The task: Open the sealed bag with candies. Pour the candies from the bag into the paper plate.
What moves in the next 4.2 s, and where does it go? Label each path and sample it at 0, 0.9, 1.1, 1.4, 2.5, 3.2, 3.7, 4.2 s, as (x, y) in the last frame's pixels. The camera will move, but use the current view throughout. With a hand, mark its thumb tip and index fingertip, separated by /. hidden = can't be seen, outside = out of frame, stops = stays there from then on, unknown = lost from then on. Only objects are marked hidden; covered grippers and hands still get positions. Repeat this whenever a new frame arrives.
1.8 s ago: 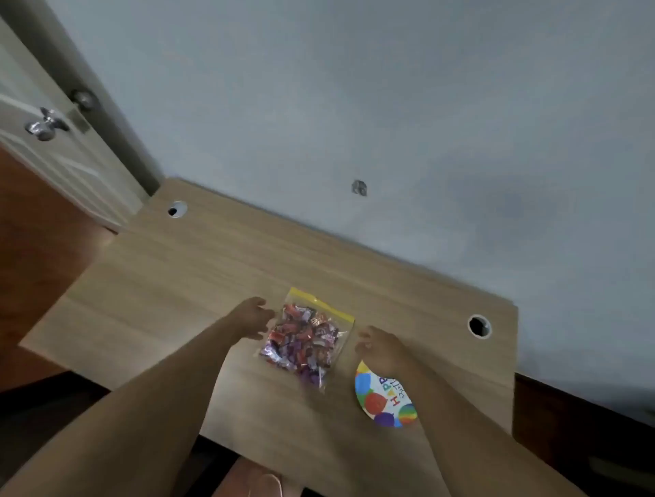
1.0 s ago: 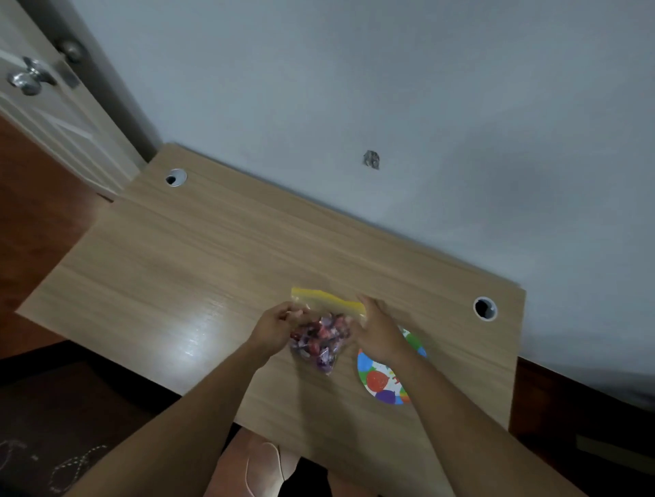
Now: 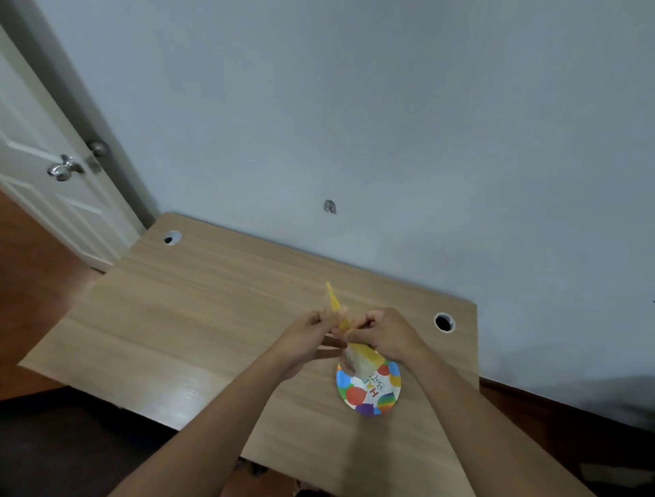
clear zip bag of candies with yellow seal: (348, 336) (359, 339) (356, 331) (351, 329) (379, 356) (366, 409) (367, 414) (366, 417)
left hand: (346, 312)/(343, 328) (337, 319)/(346, 327) (331, 320)/(321, 326) (321, 334)/(308, 340) (360, 346)/(361, 363) (361, 396)/(360, 401) (369, 401)/(364, 405) (363, 406)/(351, 424)
right hand: (342, 339)/(353, 336) (370, 311)/(377, 317) (374, 305)/(383, 313) (378, 301)/(394, 306) (427, 322)/(388, 338) (379, 398)/(374, 406) (380, 412)/(379, 417) (379, 414)/(380, 423)

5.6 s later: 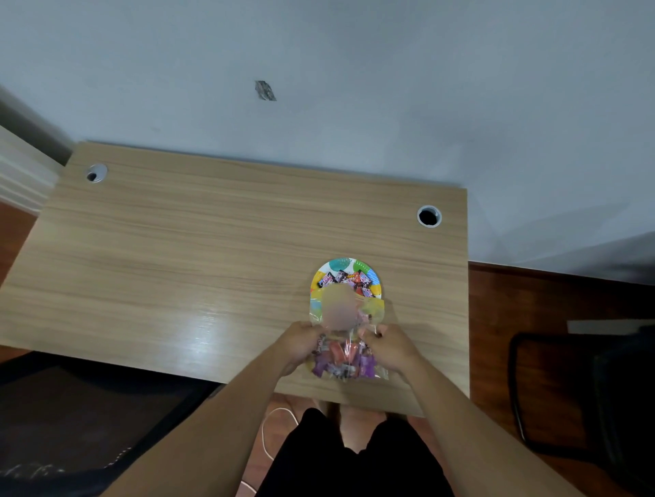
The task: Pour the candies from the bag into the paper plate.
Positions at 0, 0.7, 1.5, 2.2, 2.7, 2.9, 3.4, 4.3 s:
clear zip bag of candies with yellow seal: (346, 336) (345, 337) (345, 332) (338, 335) (340, 331) (341, 332) (342, 334) (342, 323)
left hand: (332, 328)/(333, 336) (329, 329)/(330, 338) (328, 328)/(330, 336) (328, 342)/(328, 332) (330, 327)/(327, 332) (338, 336)/(332, 335) (332, 326)/(330, 326) (314, 294)/(323, 302)
right hand: (361, 332)/(371, 345) (366, 331)/(379, 346) (369, 321)/(375, 337) (348, 341)/(356, 347) (352, 334)/(366, 344) (354, 335)/(361, 341) (359, 326)/(363, 343) (362, 323)/(375, 340)

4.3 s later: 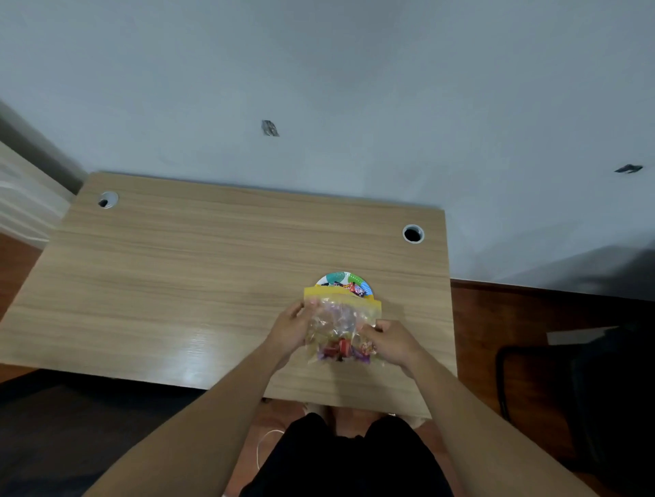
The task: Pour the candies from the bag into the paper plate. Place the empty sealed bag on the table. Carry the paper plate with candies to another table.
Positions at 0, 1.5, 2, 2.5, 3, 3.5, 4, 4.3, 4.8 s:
clear zip bag of candies with yellow seal: (342, 325) (321, 225) (320, 223) (287, 203) (258, 239) (251, 302) (248, 293) stops
left hand: (317, 298)/(324, 307) (305, 189)/(299, 195) (288, 166)/(284, 178) (219, 160)/(219, 169) (184, 215)/(187, 220) (184, 286)/(188, 293) (185, 285)/(177, 272) (250, 287)/(255, 284) (308, 311)/(305, 311)
right hand: (359, 325)/(371, 340) (307, 197)/(315, 198) (313, 180)/(327, 186) (320, 192)/(339, 202) (273, 231)/(299, 225) (262, 296)/(277, 294) (293, 282)/(291, 276) (352, 287)/(350, 288) (381, 309)/(380, 315)

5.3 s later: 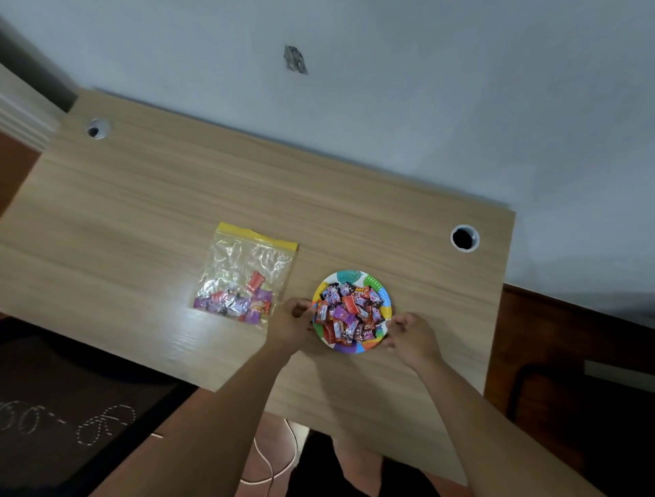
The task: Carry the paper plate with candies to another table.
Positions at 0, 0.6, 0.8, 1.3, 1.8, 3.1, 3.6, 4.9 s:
colorful birthday paper plate: (351, 312) (375, 304) (399, 310) (495, 419) outside outside outside outside
left hand: (316, 309)/(313, 314) (327, 294)/(323, 297) (347, 289)/(342, 294) (431, 373)/(423, 377) outside outside outside outside
right hand: (390, 325)/(388, 326) (420, 329)/(417, 334) (448, 342)/(444, 345) (564, 483)/(556, 484) outside unknown

